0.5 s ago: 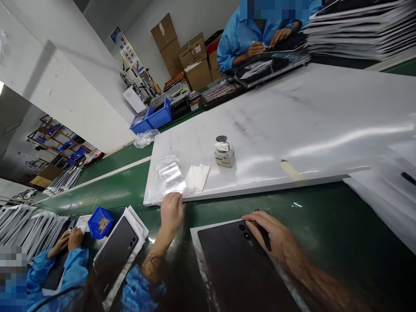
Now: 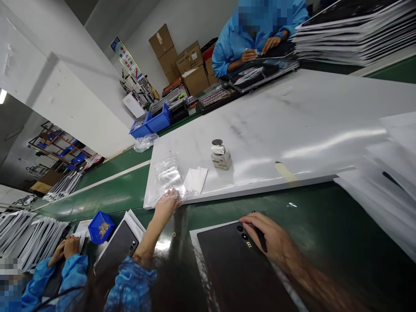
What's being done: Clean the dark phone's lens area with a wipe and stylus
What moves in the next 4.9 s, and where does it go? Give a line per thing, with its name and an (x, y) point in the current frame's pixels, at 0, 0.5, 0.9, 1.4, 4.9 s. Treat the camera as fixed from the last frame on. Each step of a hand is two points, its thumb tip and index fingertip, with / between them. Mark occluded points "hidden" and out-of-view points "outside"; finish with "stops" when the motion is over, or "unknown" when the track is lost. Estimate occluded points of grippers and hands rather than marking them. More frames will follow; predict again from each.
black tweezer-like stylus: (260, 235) (256, 231) (188, 202) (183, 177) (233, 149)
clear zip bag with red seal: (169, 177) (169, 182) (173, 188) (171, 186) (168, 188)
left hand: (180, 197)/(178, 198) (173, 194)/(171, 198) (164, 194)/(167, 198) (120, 209)/(128, 213) (279, 300)/(281, 291)
right hand: (242, 220)/(237, 225) (236, 218)/(231, 220) (178, 196)/(180, 185) (172, 168)/(176, 168) (224, 145)/(223, 149)

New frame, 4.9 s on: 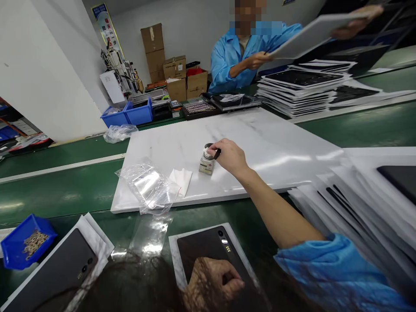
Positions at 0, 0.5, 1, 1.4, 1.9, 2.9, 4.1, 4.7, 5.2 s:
black tweezer-like stylus: (217, 154) (219, 154) (247, 228) (240, 253) (242, 257) (252, 257) (239, 161) (252, 258) (262, 274)
small crumpled white wipe: (208, 153) (211, 152) (223, 213) (215, 236) (217, 235) (225, 239) (219, 151) (213, 153) (213, 153)
left hand: (242, 296)/(242, 286) (245, 302)/(248, 298) (248, 307)/(251, 308) (244, 306)/(250, 311) (244, 305)/outside (245, 305)/outside (223, 266)/(220, 254) (217, 264)/(221, 255) (220, 259)/(224, 262)
right hand: (210, 149)/(207, 152) (210, 150)/(208, 153) (226, 209)/(224, 213) (218, 231)/(217, 237) (221, 238)/(221, 249) (225, 236)/(226, 247) (221, 152)/(220, 154) (224, 245)/(224, 248) (235, 254)/(227, 254)

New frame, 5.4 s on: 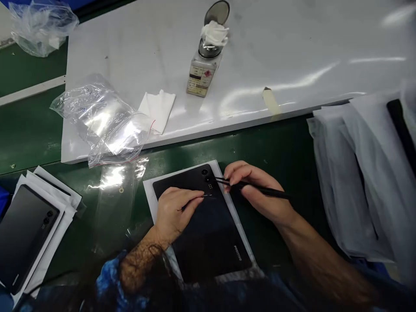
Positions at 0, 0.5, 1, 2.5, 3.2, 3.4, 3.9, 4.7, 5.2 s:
black tweezer-like stylus: (255, 186) (251, 191) (248, 191) (245, 167) (245, 168) (245, 168) (245, 167) (243, 191) (245, 197)
left hand: (199, 192)/(204, 195) (197, 194)/(204, 197) (197, 194)/(204, 196) (200, 194)/(205, 195) (200, 194)/(205, 194) (200, 195)/(205, 195) (199, 198)/(205, 195) (204, 199)/(206, 199) (204, 201)/(206, 195)
right hand: (239, 188)/(228, 189) (220, 193)/(227, 198) (216, 193)/(227, 198) (217, 166)/(224, 172) (208, 167)/(223, 172) (208, 167)/(222, 172) (212, 164)/(223, 170) (210, 201)/(221, 201) (211, 206)/(222, 209)

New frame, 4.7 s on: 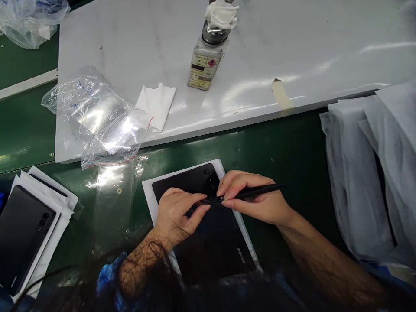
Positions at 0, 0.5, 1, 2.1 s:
black tweezer-like stylus: (248, 192) (250, 199) (252, 171) hidden
right hand: (213, 203)/(224, 203) (213, 208)/(225, 211) (214, 174)/(232, 176) unknown

